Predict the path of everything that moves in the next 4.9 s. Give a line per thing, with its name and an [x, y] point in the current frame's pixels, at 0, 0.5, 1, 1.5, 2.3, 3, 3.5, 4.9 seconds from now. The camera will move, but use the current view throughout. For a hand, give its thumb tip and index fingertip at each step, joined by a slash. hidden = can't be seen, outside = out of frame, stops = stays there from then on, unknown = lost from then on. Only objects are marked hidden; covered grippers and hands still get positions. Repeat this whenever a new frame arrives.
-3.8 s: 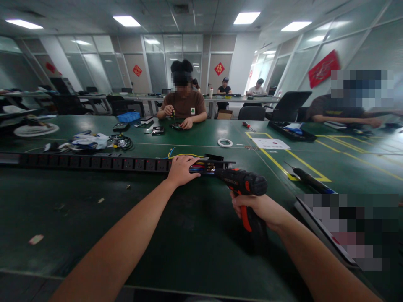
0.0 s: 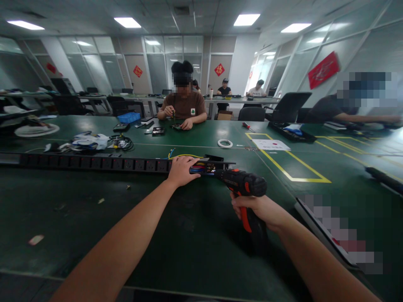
right hand: [232, 203]/[235, 204] [232, 203]/[235, 204] [232, 202]/[234, 204] [230, 200]/[229, 197] [230, 199]/[232, 202] [229, 199]/[233, 203] [230, 200]/[233, 202] [229, 199]/[228, 198]

